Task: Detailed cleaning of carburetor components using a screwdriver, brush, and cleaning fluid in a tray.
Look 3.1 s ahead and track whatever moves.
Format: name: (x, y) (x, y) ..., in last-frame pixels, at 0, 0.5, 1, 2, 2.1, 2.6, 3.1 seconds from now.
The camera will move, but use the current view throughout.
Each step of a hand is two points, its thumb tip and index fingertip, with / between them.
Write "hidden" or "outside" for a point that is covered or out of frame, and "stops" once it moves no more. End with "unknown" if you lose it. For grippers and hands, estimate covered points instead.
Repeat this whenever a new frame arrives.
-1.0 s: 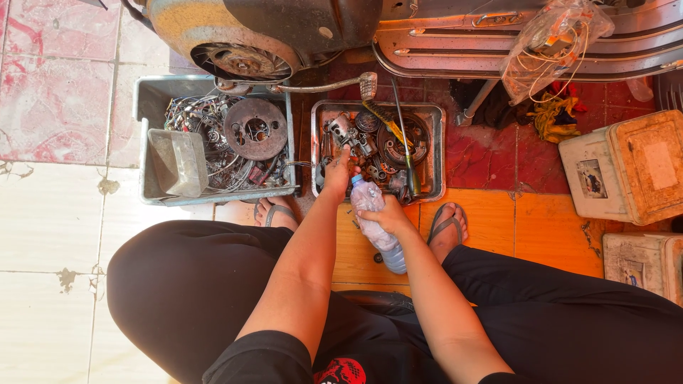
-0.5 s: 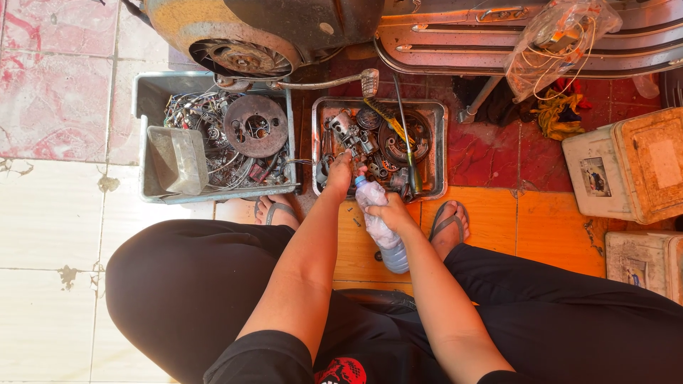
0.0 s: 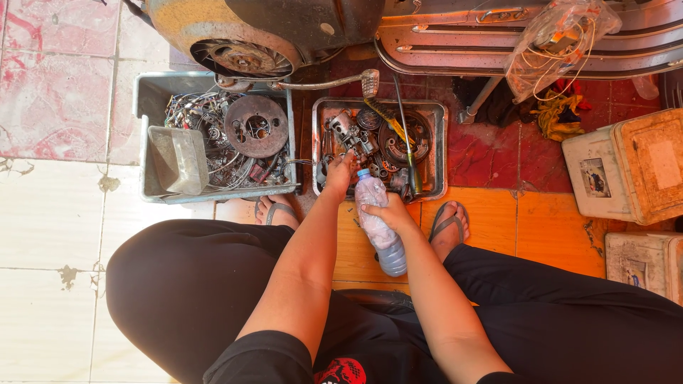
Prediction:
clear plastic bottle with blue cap: (379, 223) (387, 210) (380, 212) (396, 213) (406, 210) (488, 165) (505, 180)
right hand: (359, 208)/(366, 205) (368, 202)/(377, 198) (363, 208)/(372, 204) (375, 201)/(390, 194) (384, 199)/(397, 192) (482, 157)/(498, 159) (510, 165)/(521, 179)

